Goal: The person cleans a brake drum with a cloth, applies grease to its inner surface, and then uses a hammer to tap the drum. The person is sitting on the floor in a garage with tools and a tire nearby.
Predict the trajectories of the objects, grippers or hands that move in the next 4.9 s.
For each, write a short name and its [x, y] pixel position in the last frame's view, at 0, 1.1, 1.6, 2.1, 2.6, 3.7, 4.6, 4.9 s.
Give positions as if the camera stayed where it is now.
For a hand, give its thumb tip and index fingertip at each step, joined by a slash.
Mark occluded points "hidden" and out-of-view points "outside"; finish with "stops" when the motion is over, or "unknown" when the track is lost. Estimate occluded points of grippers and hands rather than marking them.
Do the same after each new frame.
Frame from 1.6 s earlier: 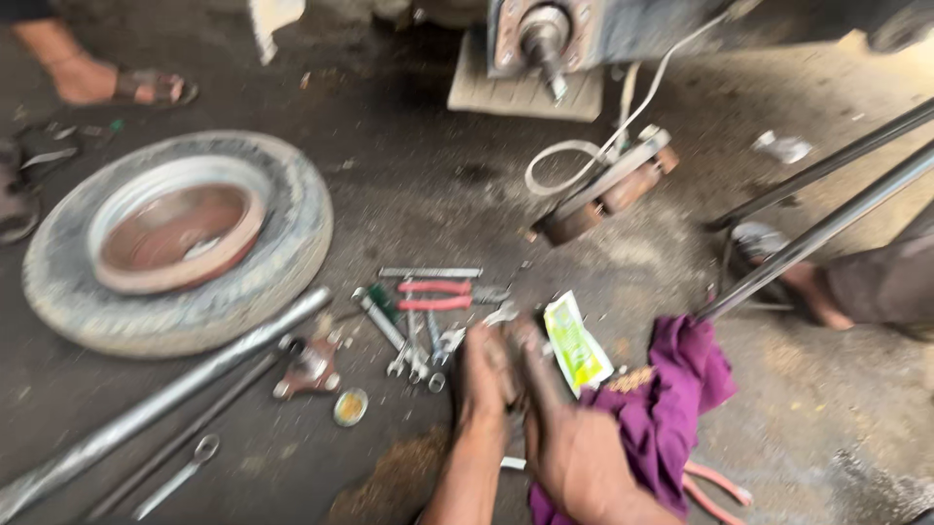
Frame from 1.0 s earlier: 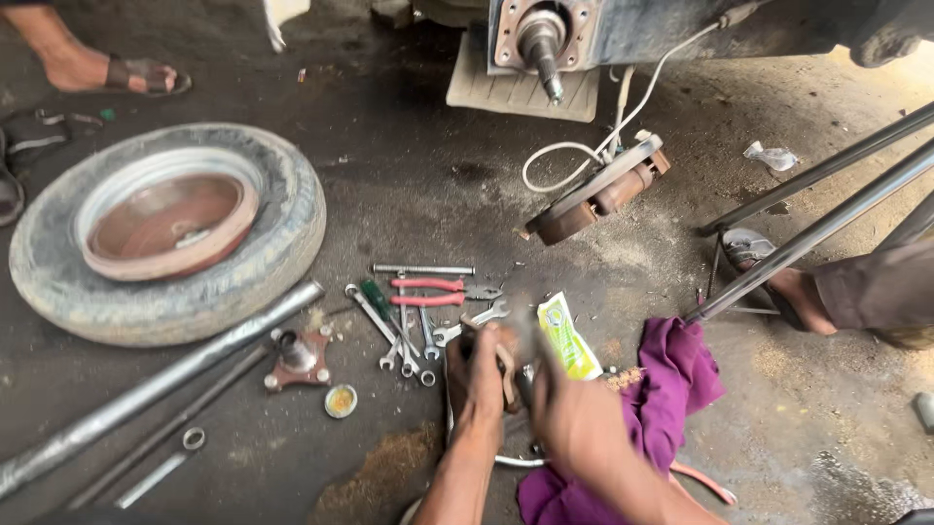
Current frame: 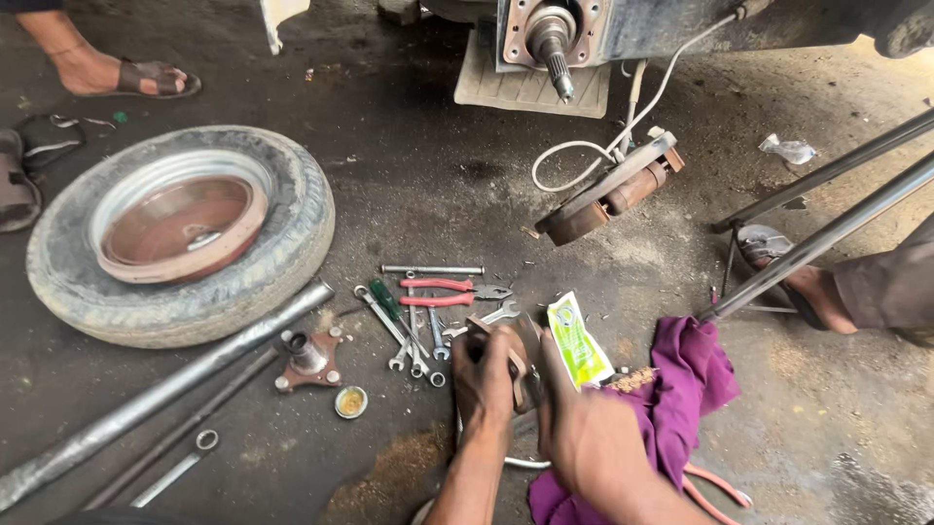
rusty flanged hub housing: [514, 360] [507, 347] [507, 339] [524, 343] [521, 341] [515, 328] [501, 328] [517, 339]
flat metal scraper blade: [534, 338] [549, 332] [546, 327] [552, 387] [552, 304] [546, 291] [559, 353] [550, 281]
left hand: [502, 318]/[492, 325] [514, 325]/[500, 322] [532, 337]/[505, 313] [550, 354]/[512, 312] [546, 367]/[504, 319] [538, 343]/[505, 297] [491, 324]/[479, 298] [517, 340]/[497, 304]
right hand: [548, 381]/[558, 318] [552, 371]/[564, 314] [559, 359]/[564, 312] [567, 387]/[566, 363] [561, 362]/[564, 313] [559, 344]/[566, 281] [571, 378]/[581, 313] [570, 355]/[573, 283]

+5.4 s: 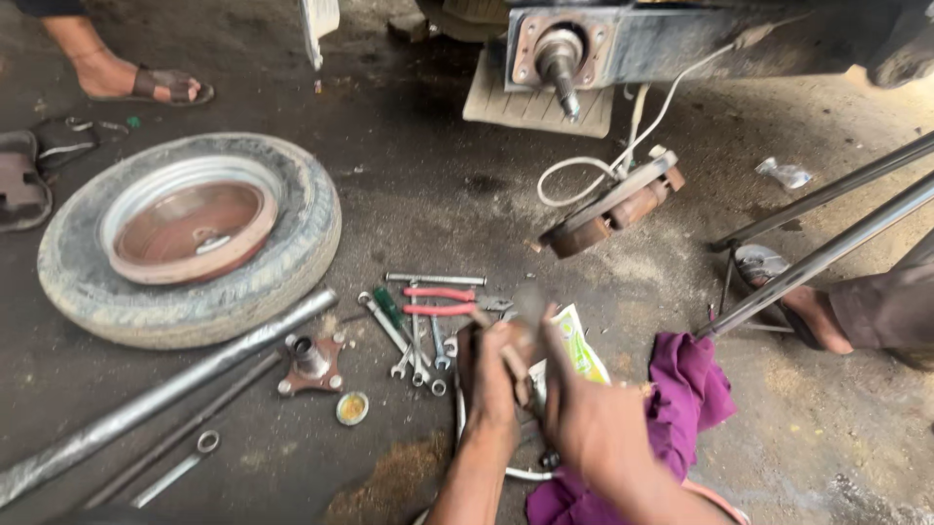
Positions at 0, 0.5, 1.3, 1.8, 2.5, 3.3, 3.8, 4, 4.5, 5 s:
flat metal scraper blade: [537, 314] [531, 334] [561, 299] [543, 312] [523, 341] [521, 340] [530, 355] [545, 315] [549, 301] [549, 301]
left hand: [507, 324]/[527, 334] [491, 324]/[523, 331] [502, 321]/[501, 326] [519, 325]/[503, 330] [509, 317]/[497, 326] [512, 325]/[487, 324] [524, 328]/[496, 325] [540, 344]/[502, 334] [500, 322]/[500, 336] [488, 317]/[500, 376]
right hand: [552, 374]/[556, 302] [547, 353]/[556, 288] [577, 344]/[585, 305] [550, 369]/[545, 308] [549, 375]/[535, 310] [546, 382]/[546, 320] [548, 356]/[546, 321] [555, 367]/[563, 318] [550, 356]/[554, 304] [553, 384]/[558, 323]

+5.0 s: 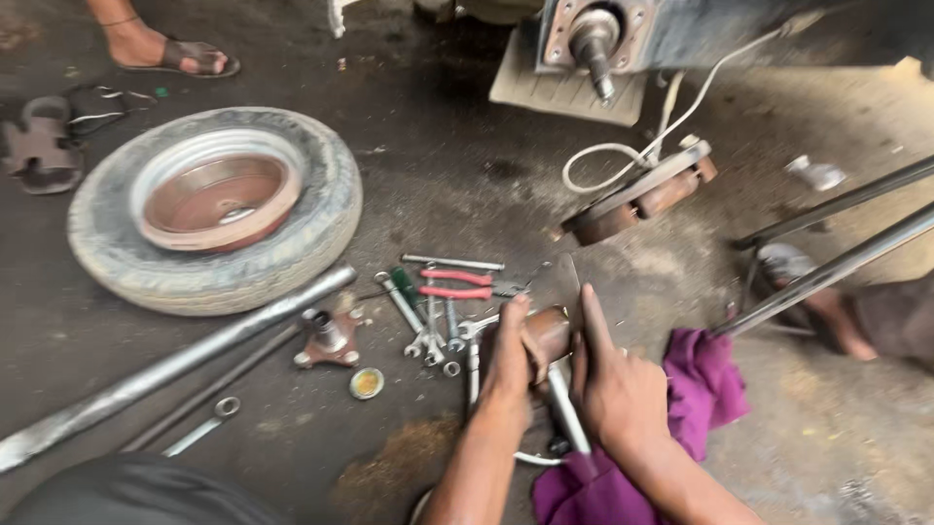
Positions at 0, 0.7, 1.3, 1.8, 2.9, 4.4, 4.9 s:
rusty flanged hub housing: [541, 338] [543, 340] [545, 344] [542, 326] [537, 345] [507, 335] [545, 346]
flat metal scraper blade: [571, 289] [568, 301] [583, 304] [615, 314] [560, 301] hidden hidden
purple cloth: [692, 408] [692, 408] [692, 408] [692, 408] [692, 408] [686, 433] [586, 371]
left hand: [509, 302]/[519, 361] [529, 311]/[543, 339] [557, 329]/[519, 335] [529, 307]/[511, 309] [564, 372]/[522, 326] [479, 309]/[475, 306] [569, 338]/[552, 313]
right hand: [571, 372]/[579, 311] [577, 373]/[580, 317] [577, 371]/[591, 324] [594, 371]/[605, 359] [574, 364]/[577, 310] [582, 433]/[608, 394] [607, 421]/[591, 343]

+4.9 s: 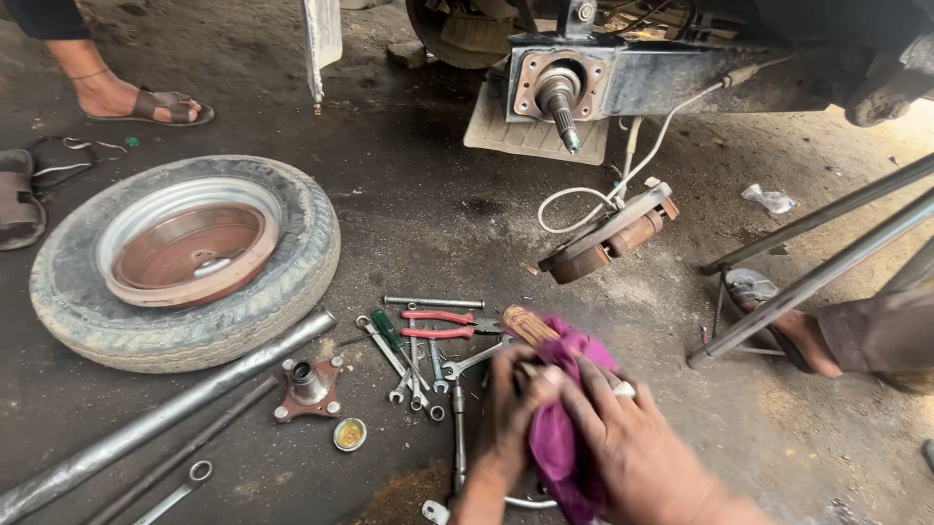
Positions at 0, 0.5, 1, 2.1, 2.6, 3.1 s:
rusty flanged hub housing: [528, 382] [577, 421] [525, 406] [551, 415] [523, 391] [605, 425]
purple cloth: [569, 408] [653, 443] [583, 415] [583, 397] [576, 421] hidden
left hand: [550, 375]/[533, 348] [609, 462]/[585, 366] [543, 385]/[523, 355] [563, 390]/[558, 363] [545, 379]/[522, 339] [638, 479]/[621, 365]
right hand: [594, 455]/[573, 377] [650, 492]/[596, 470] [598, 488]/[579, 369] [584, 425]/[579, 380] [606, 456]/[599, 355] unknown

